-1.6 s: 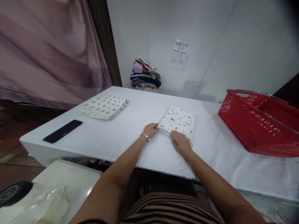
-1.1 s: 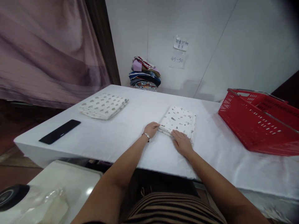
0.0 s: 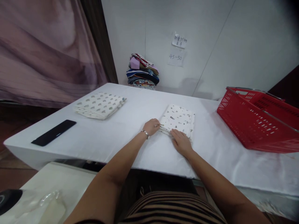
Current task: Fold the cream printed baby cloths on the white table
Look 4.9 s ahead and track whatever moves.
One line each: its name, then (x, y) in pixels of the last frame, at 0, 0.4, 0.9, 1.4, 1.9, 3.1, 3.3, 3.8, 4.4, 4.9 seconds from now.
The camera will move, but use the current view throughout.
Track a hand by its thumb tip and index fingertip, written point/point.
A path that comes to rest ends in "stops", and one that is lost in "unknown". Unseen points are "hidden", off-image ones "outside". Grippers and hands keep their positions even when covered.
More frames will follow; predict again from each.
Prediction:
right hand: (174, 139)/(170, 131) (174, 139)/(170, 131) (173, 136)/(170, 128) (164, 128)/(163, 128) (162, 126)/(162, 128) stops

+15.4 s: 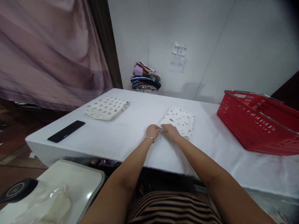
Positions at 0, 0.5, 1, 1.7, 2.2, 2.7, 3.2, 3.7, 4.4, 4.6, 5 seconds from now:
folded cream cloth with small prints: (178, 124) (177, 124) (176, 123) (177, 123) (177, 122) (177, 121) (175, 121) (177, 124) (167, 122) stops
left hand: (158, 129)/(159, 129) (157, 129)/(157, 130) (159, 131)/(162, 128) (163, 132)/(166, 128) (167, 131)/(170, 130) (169, 130)/(169, 131) (167, 130)/(168, 132) (166, 120)/(162, 117) (159, 127)/(158, 121) (159, 128)/(158, 124) (157, 136)/(160, 131)
right hand: (164, 131)/(161, 128) (164, 131)/(161, 129) (167, 133)/(163, 130) (185, 142)/(180, 136) (179, 135)/(177, 134) stops

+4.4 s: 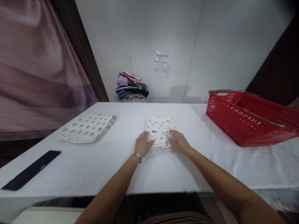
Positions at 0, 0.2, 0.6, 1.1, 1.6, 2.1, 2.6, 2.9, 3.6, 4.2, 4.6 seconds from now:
left hand: (152, 139)/(150, 133) (152, 142)/(151, 137) (152, 151)/(153, 144) (148, 150)/(151, 146) (155, 149)/(158, 146) (155, 149)/(158, 146) (155, 150)/(157, 146) (155, 150)/(157, 146) (154, 150)/(156, 146) (178, 150)/(178, 143) (178, 141)/(177, 142)
right hand: (171, 138)/(169, 132) (170, 145)/(167, 142) (174, 150)/(168, 145) (183, 148)/(178, 142) (185, 144)/(182, 143) (179, 142)/(182, 147) (180, 143)/(184, 147) (180, 145)/(184, 148) (183, 141)/(186, 146) (182, 145)/(184, 147) (182, 145)/(184, 147)

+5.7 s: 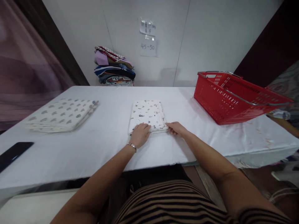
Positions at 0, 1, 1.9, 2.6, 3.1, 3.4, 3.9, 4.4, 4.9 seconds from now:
left hand: (149, 132)/(152, 128) (133, 134)/(136, 131) (143, 131)/(144, 131) (142, 134)/(144, 132) (142, 133)/(143, 132) (148, 127)/(149, 121) (150, 130)/(151, 124) (149, 123)/(149, 120) (144, 120)/(142, 115)
right hand: (165, 124)/(169, 128) (165, 127)/(170, 131) (159, 129)/(157, 130) (161, 132)/(158, 132) (162, 132)/(158, 132) (162, 132)/(158, 132) (145, 116)/(146, 108) (150, 113)/(155, 108) (150, 107)/(155, 102)

